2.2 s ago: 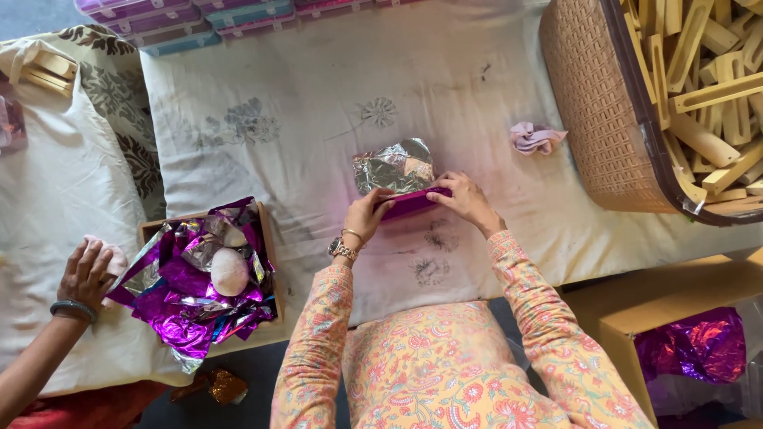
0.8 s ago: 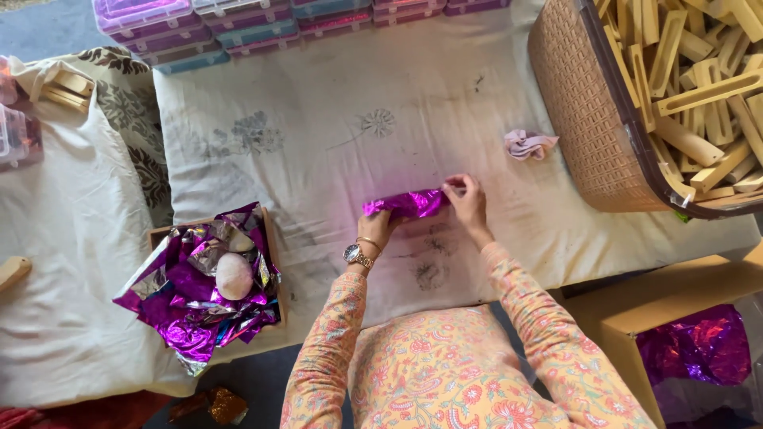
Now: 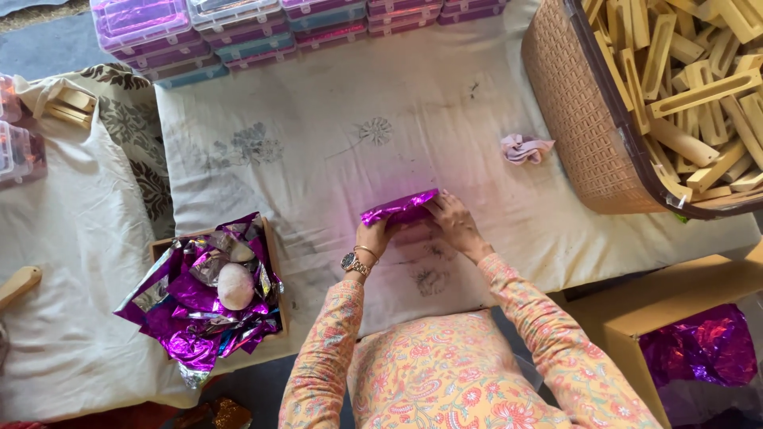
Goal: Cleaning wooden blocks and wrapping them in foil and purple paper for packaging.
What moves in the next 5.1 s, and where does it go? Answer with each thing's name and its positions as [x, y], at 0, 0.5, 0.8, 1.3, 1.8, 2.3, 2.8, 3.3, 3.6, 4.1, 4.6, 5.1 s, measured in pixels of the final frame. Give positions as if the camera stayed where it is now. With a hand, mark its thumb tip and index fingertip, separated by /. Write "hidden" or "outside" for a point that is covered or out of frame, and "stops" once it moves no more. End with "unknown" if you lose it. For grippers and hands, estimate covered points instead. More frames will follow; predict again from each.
left hand: [401, 223]/[395, 216] [403, 225]/[401, 208] [393, 229]/[389, 210] [389, 226]/[373, 208] [389, 223]/[379, 209] [390, 230]/[376, 207] [379, 230]/[375, 208] [375, 217]/[357, 199] [381, 201]/[362, 185] [385, 207]/[374, 196] [383, 207]/[374, 204] [382, 209]/[377, 208]
right hand: [427, 219]/[425, 200] [424, 217]/[424, 200] [425, 219]/[427, 204] [422, 219]/[422, 199] [430, 222]/[420, 195] [426, 220]/[419, 192] [429, 217]/[422, 195] [432, 214]/[425, 196] [433, 215]/[426, 195] [433, 213]/[424, 193] [430, 213]/[430, 181] [433, 206]/[421, 171]

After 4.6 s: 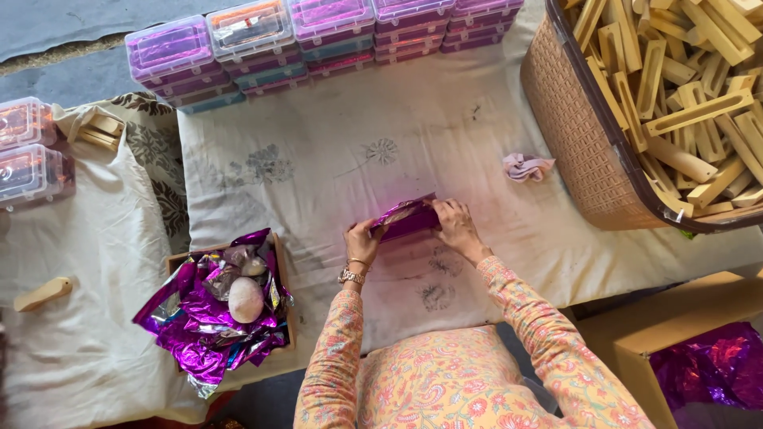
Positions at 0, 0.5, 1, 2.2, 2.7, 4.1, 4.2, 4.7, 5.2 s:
purple foil wrapper with wooden block: [405, 218] [407, 223] [411, 225] [406, 223] [408, 223] [408, 232] [409, 233] [397, 218] [358, 195]
left hand: [387, 225]/[379, 222] [387, 226]/[382, 225] [386, 234]/[392, 223] [384, 228]/[392, 222] [382, 234]/[390, 221] [384, 232]/[387, 227] [383, 237]/[387, 230] [381, 244]/[371, 225] [349, 220]/[336, 212]
right hand: [433, 231]/[432, 199] [435, 223]/[423, 189] [440, 226]/[423, 201] [434, 221]/[426, 213] [435, 225]/[424, 213] [429, 237]/[426, 216] [429, 237]/[427, 217] [435, 231]/[446, 198] [443, 231]/[450, 208]

